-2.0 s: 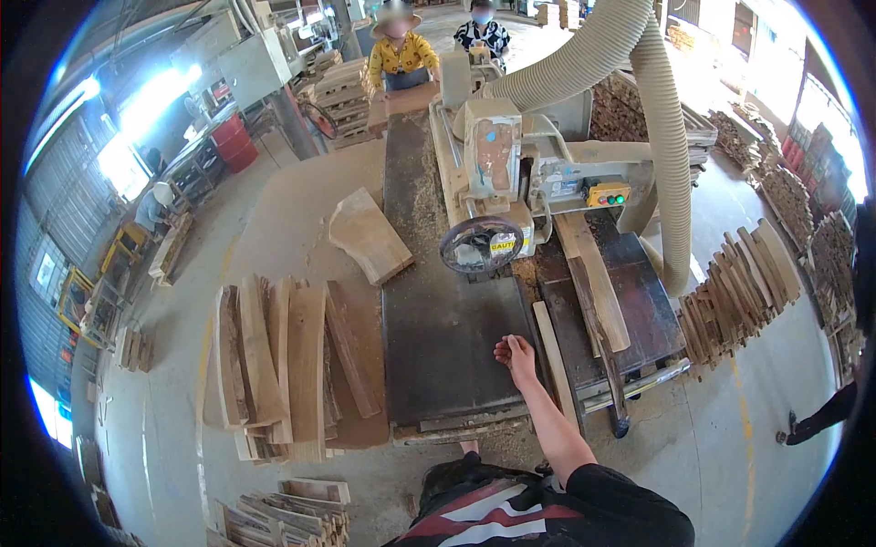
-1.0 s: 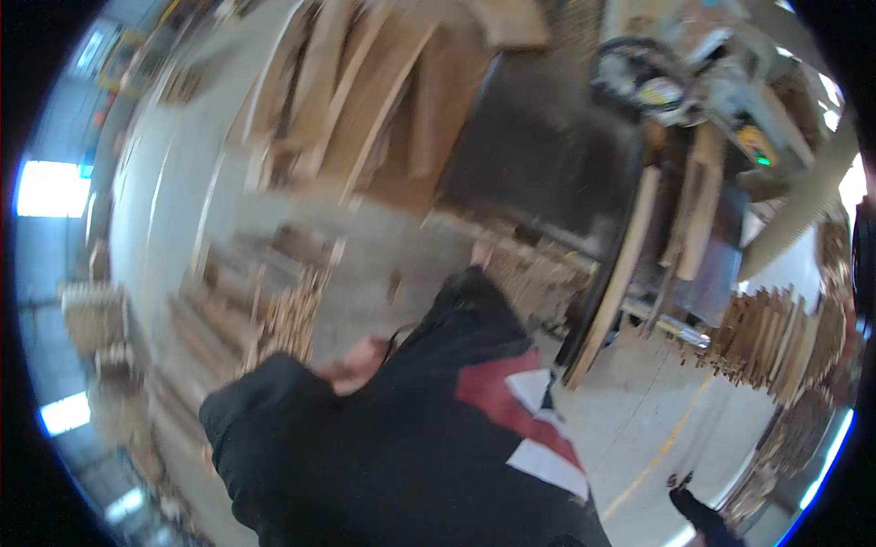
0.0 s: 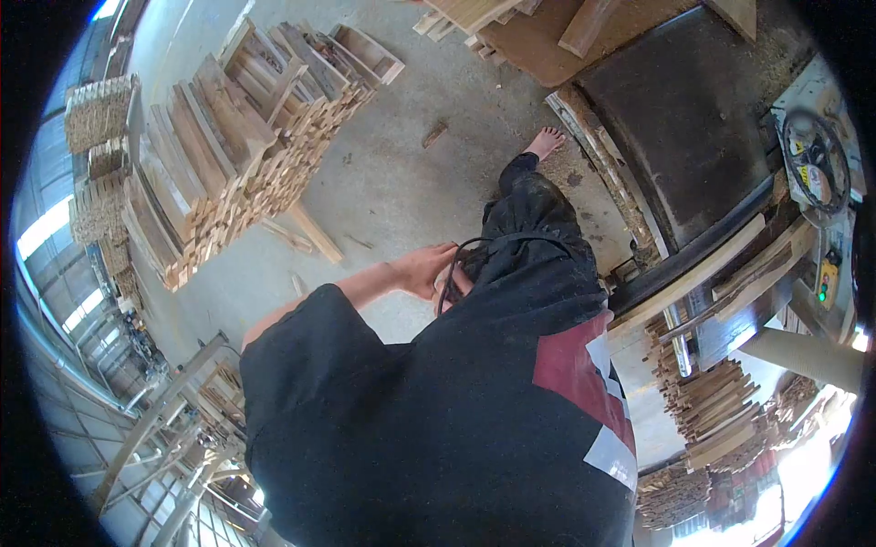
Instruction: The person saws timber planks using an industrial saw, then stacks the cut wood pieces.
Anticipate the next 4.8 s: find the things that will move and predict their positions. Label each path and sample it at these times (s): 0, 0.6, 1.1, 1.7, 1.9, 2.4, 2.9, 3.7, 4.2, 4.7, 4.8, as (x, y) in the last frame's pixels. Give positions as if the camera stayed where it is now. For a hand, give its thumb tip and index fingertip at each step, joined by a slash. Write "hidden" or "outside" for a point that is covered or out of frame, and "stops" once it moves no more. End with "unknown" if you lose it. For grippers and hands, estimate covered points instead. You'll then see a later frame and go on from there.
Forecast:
left hand: (449, 292)/(465, 256) (441, 288)/(463, 255) (458, 252)/(462, 246) (454, 245)/(452, 230) (450, 237)/(461, 223) (462, 279)/(466, 275) (414, 313)/(414, 313) (461, 240)/(471, 233) (473, 216)/(483, 211) (744, 35)/(733, 16) outside

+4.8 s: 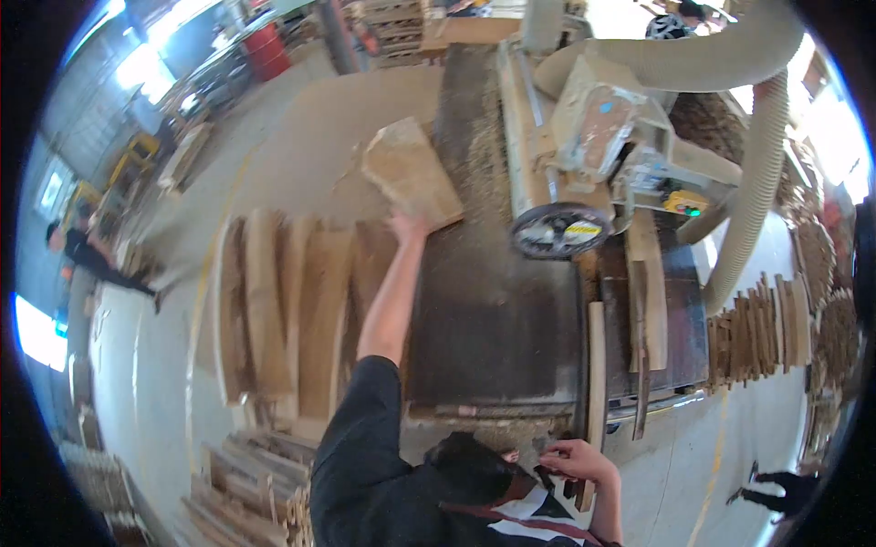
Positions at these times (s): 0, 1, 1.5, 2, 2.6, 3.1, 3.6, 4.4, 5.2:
wide irregular wood slab: (412, 175) (508, 343) (536, 302) (537, 263) (390, 193) stops
narrow dark brown plank: (367, 273) (367, 273) (367, 273) (367, 273) (399, 326) (519, 375) (542, 353) (552, 313) (561, 258)
left hand: (420, 212)/(394, 205) (521, 416)/(503, 404) (553, 349)/(532, 337) (441, 307)/(434, 296) (418, 366)/(387, 346) (528, 430)/(512, 410) (549, 394)/(543, 371) (564, 334)/(562, 312) (295, 323)/(270, 307)
right hand: (542, 464)/(543, 464) (542, 443)/(528, 447) (571, 380)/(556, 395) (573, 305)/(558, 317) (548, 324)/(536, 328) (511, 466)/(519, 450) (542, 446)/(551, 430) (562, 390)/(568, 376) (557, 265)/(565, 260)

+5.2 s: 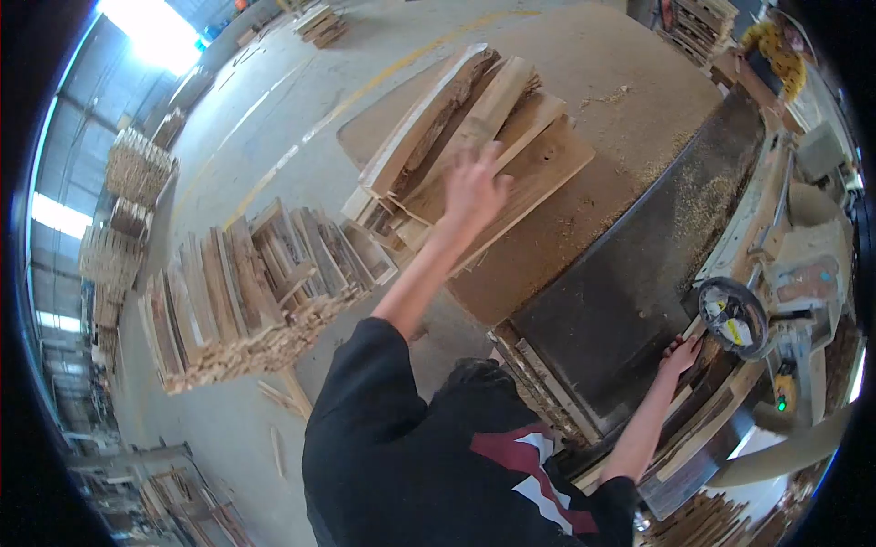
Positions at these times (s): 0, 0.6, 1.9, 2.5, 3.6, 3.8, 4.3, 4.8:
wide irregular wood slab: (632, 150) (632, 150) (632, 150) (632, 150) (632, 150) (632, 150) (644, 217) (633, 380)
pale flat plank: (472, 134) (582, 299) (641, 392) (635, 400) (682, 354) (684, 348) hidden hidden
left hand: (505, 178)/(494, 145) (555, 328)/(574, 329) (615, 435)/(632, 415) (620, 447)/(624, 418) (681, 313)/(682, 312) (640, 158)/(632, 144) (643, 247)/(629, 225) (612, 417)/(612, 396)
right hand: (697, 334)/(701, 336) (590, 407)/(581, 394) (568, 451)/(547, 446) (555, 458)/(552, 458) (659, 378)/(641, 385) (676, 361)/(659, 367) (663, 320)/(651, 325) (571, 454)/(549, 456)

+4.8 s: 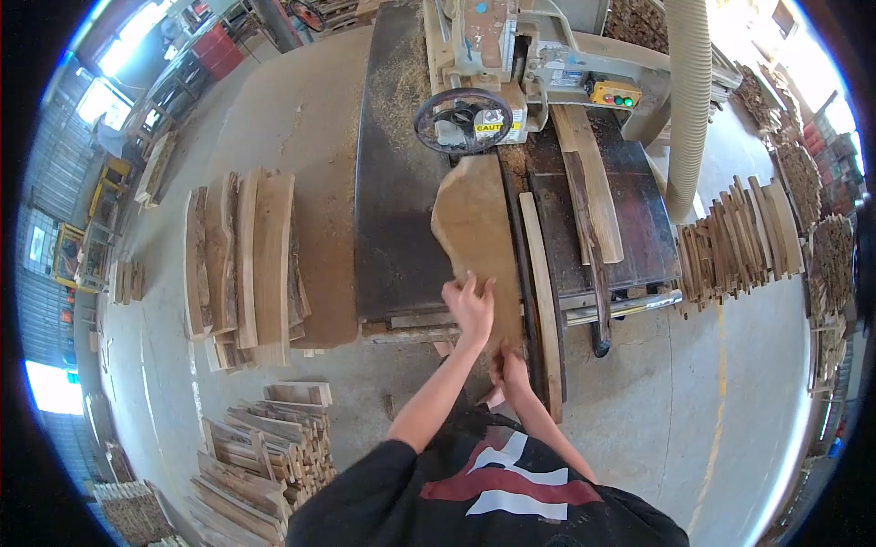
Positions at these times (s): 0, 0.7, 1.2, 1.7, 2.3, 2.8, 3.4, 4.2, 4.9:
wide irregular wood slab: (479, 246) (479, 172) hidden hidden hidden hidden hidden hidden hidden
wide plank with a dark knot: (272, 267) (272, 267) (282, 254) (359, 285) (481, 269) (494, 245) (496, 236) (489, 177) hidden
narrow light wood strip: (248, 260) (248, 260) (248, 260) (248, 260) (248, 260) (248, 260) (248, 260) (248, 260) (382, 238)
left hand: (492, 282)/(471, 272) (419, 204)/(417, 201) (281, 271)/(260, 251) (325, 287)/(334, 276) (505, 306)/(460, 280) (510, 269)/(465, 246) (504, 272)/(464, 255) (264, 200)/(248, 189) (378, 296)/(363, 286)
right hand: (508, 338)/(495, 359) (494, 195)/(485, 212) (472, 179)/(472, 188) (459, 317)/(439, 323) (497, 367)/(497, 363) (510, 335)/(492, 351) (510, 325)/(495, 343) (495, 199)/(485, 215) (406, 333)/(403, 343)

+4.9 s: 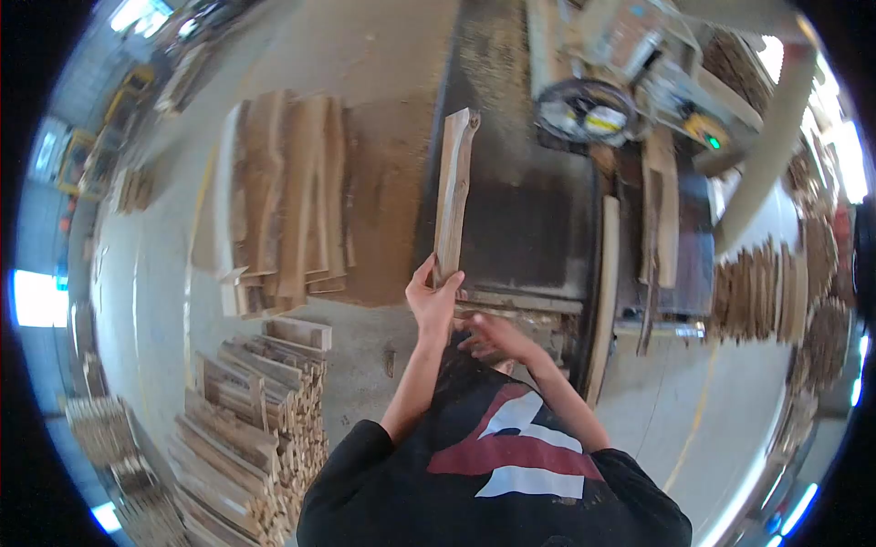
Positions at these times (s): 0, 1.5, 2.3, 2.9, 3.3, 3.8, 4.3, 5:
wide irregular wood slab: hidden hidden hidden hidden hidden outside outside (536, 134)
narrow light wood strip: (453, 200) (530, 253) (559, 240) (560, 218) (571, 190) hidden hidden hidden
left hand: (459, 270)/(439, 254) (567, 295)/(544, 292) (585, 249)/(573, 230) (588, 206)/(577, 188) (546, 169)/(543, 161) (477, 84)/(463, 71) (496, 32)/(482, 23) (534, 257)/(528, 239)
right hand: (476, 315)/(463, 321) (519, 382)/(547, 359) (561, 329)/(580, 315) (568, 283)/(584, 273) (571, 203)/(588, 193) (554, 194)/(567, 183) (550, 188)/(567, 181) (539, 237)/(544, 242)

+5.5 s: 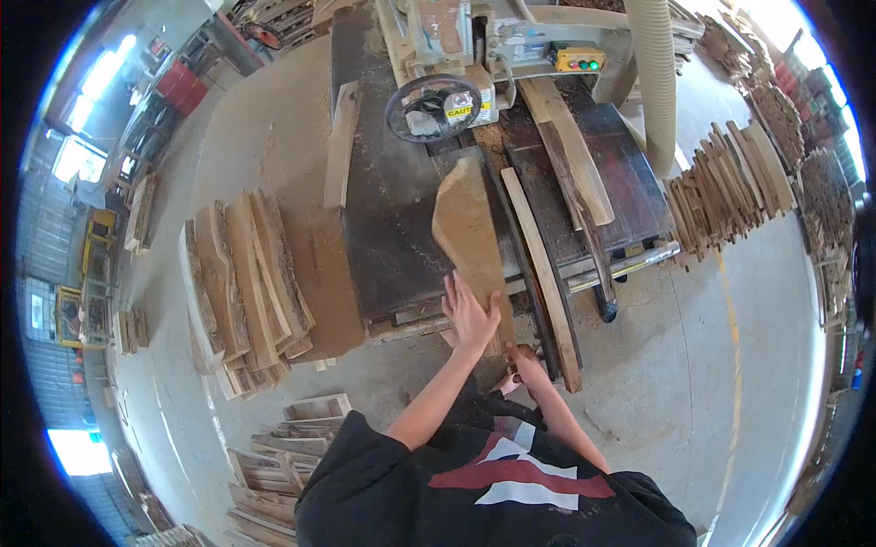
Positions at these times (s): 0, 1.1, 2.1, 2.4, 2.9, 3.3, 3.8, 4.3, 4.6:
wide irregular wood slab: (472, 246) (441, 141) hidden hidden hidden hidden hidden hidden hidden
wide plank with a dark knot: (341, 145) (333, 149) (497, 220) (469, 159) (454, 161) hidden hidden hidden hidden
thick bark-edged plank: (199, 293) (199, 293) (199, 293) (199, 293) (199, 293) (205, 302) (401, 260) (468, 265) (468, 265)
left hand: (495, 293)/(454, 274) (354, 179)/(345, 171) (508, 251)/(501, 230) (486, 184)/(479, 168) (295, 192)/(286, 183) (222, 310)/(198, 314) (421, 310)/(383, 296) (468, 330)/(454, 311) (480, 335)/(458, 307)
right hand: (508, 344)/(507, 361) (469, 168)/(462, 182) (521, 315)/(505, 328) (496, 242)/(487, 258) (480, 174)/(473, 190) (455, 173)/(453, 183) (441, 334)/(427, 339) (493, 344)/(495, 340) (491, 343)/(497, 337)

